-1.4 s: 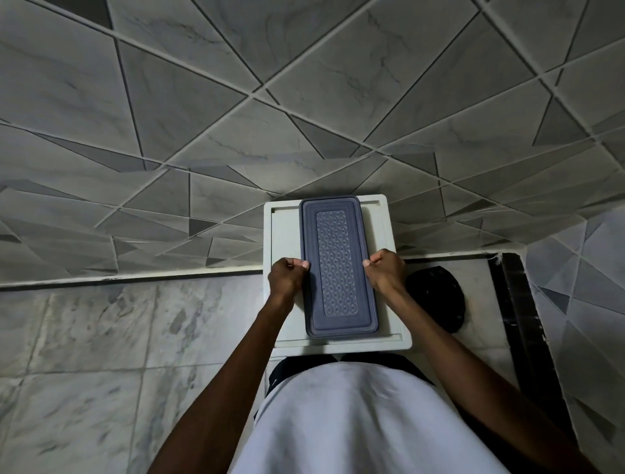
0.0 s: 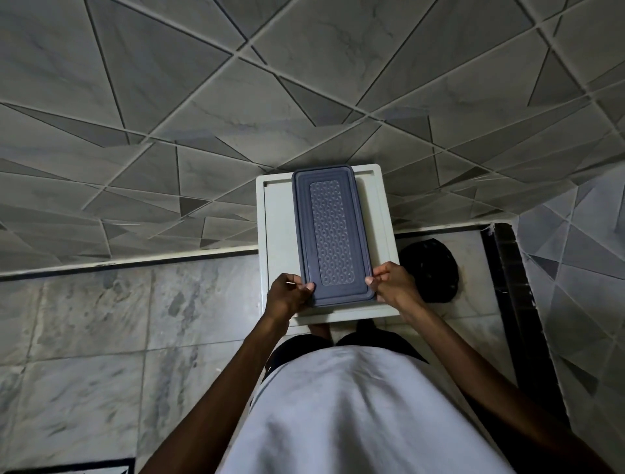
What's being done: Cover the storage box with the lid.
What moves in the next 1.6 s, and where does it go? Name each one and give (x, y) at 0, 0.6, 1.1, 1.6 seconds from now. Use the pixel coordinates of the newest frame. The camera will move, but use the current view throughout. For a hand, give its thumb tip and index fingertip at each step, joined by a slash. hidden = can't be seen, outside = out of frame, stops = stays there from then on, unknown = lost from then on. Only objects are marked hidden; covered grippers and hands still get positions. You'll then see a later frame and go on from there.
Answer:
left hand: (315, 288)/(302, 286) (336, 300)/(306, 289) (335, 307)/(307, 289) (329, 311)/(307, 301)
right hand: (366, 279)/(372, 276) (360, 292)/(373, 286) (341, 298)/(367, 278) (349, 304)/(360, 293)

